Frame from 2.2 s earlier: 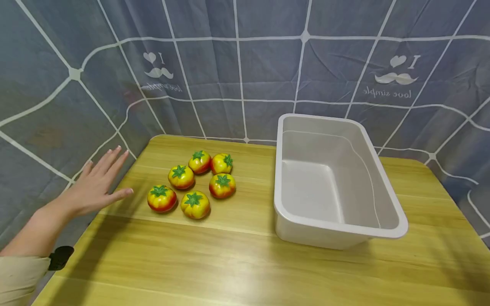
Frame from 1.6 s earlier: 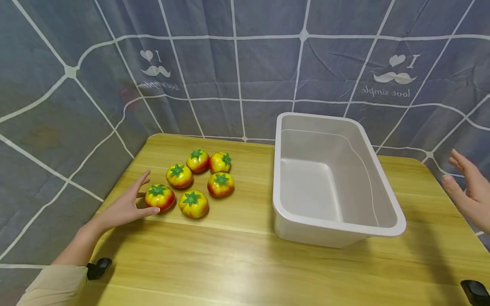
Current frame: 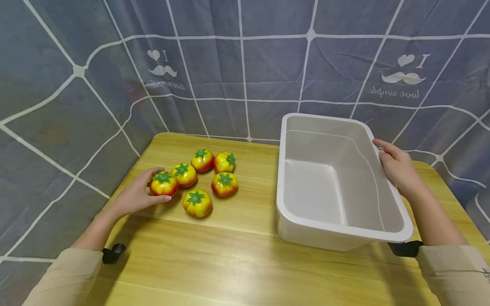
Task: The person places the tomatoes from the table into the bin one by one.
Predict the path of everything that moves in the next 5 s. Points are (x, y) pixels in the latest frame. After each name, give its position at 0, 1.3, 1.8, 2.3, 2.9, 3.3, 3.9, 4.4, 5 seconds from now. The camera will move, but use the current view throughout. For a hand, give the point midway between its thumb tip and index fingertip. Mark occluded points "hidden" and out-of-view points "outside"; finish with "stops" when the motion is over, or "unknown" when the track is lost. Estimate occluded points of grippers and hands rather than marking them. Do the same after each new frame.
yellow-red tomato: (164, 184) (213, 128) (252, 122) (297, 131) (323, 145) (324, 151) (305, 188) stops
left hand: (163, 184) (214, 127) (254, 121) (298, 130) (324, 143) (324, 150) (301, 144) (232, 139) (192, 156)

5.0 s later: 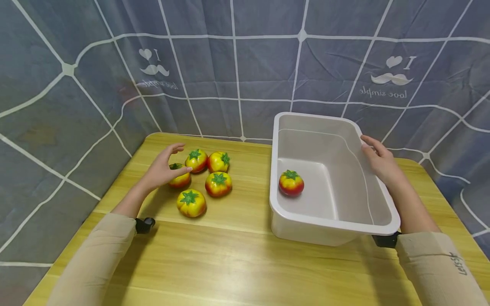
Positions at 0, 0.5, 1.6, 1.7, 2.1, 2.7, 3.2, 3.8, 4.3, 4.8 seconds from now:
yellow-red tomato: (179, 177) (178, 175) (175, 164) (176, 163) (183, 157) (201, 147) (218, 136) (230, 127) (250, 127) (285, 133)
left hand: (185, 156) (178, 168) (177, 160) (178, 158) (185, 151) (204, 142) (222, 134) (233, 124) (253, 123) (288, 127)

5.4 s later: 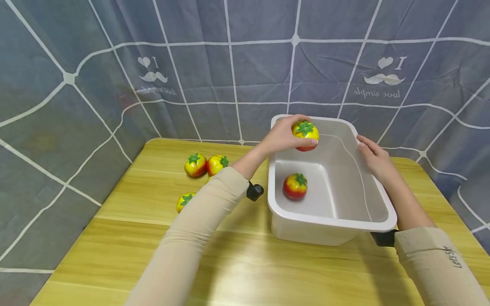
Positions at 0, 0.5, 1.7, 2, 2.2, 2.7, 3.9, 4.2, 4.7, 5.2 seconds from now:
yellow-red tomato: (305, 135) (305, 135) (311, 169) stops
yellow-red tomato: (196, 165) (196, 165) (196, 165) (196, 165) (196, 165) (196, 165) (194, 164) (193, 165) (190, 158) (188, 148)
left hand: (311, 131) (310, 131) (306, 128) (298, 123) (275, 122) (204, 127) (192, 164) (192, 163) (188, 157) (187, 147)

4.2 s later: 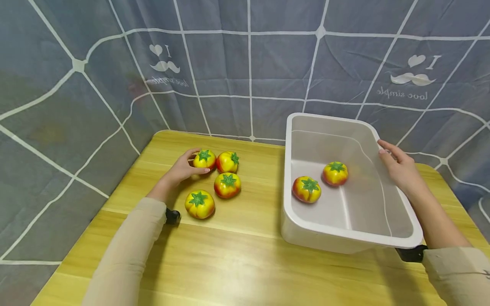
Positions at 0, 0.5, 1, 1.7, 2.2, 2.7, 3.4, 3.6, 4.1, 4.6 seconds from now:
yellow-red tomato: (204, 162) (202, 154) (200, 144) (217, 137) (240, 135) (259, 129) (291, 132) (297, 133) (308, 133) (326, 135)
left hand: (202, 159) (198, 152) (199, 142) (215, 137) (238, 133) (258, 128) (290, 131) (297, 132) (309, 132) (326, 134)

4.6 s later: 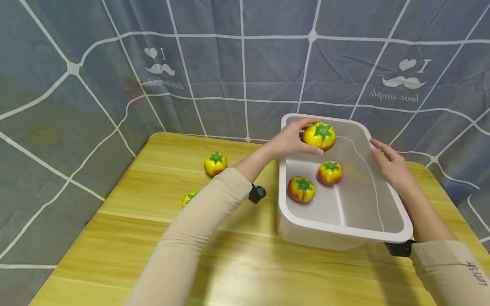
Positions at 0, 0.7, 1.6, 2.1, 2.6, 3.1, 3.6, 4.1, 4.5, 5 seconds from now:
yellow-red tomato: (319, 137) (316, 142) (307, 162) stops
yellow-red tomato: (215, 164) (215, 164) (215, 164) (215, 164) (215, 164) (215, 162) (215, 162) (214, 160) (215, 155) (214, 151)
left hand: (319, 136) (317, 135) (232, 129) (211, 144) (208, 156) (211, 161) (212, 161) (210, 158) (211, 153) (211, 148)

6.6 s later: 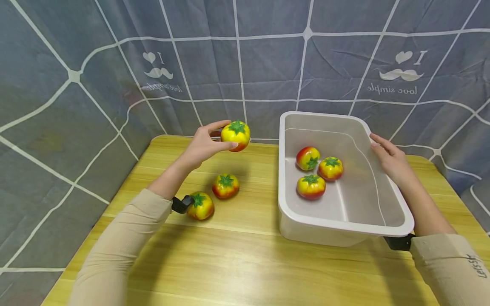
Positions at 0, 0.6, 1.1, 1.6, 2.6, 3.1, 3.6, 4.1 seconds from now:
yellow-red tomato: (235, 136) (254, 134) (270, 134) (286, 130) (299, 133) (299, 133) (295, 168) (295, 168)
left hand: (231, 133) (250, 131) (268, 130) (283, 126) (297, 131) (296, 132) (292, 131) (270, 135)

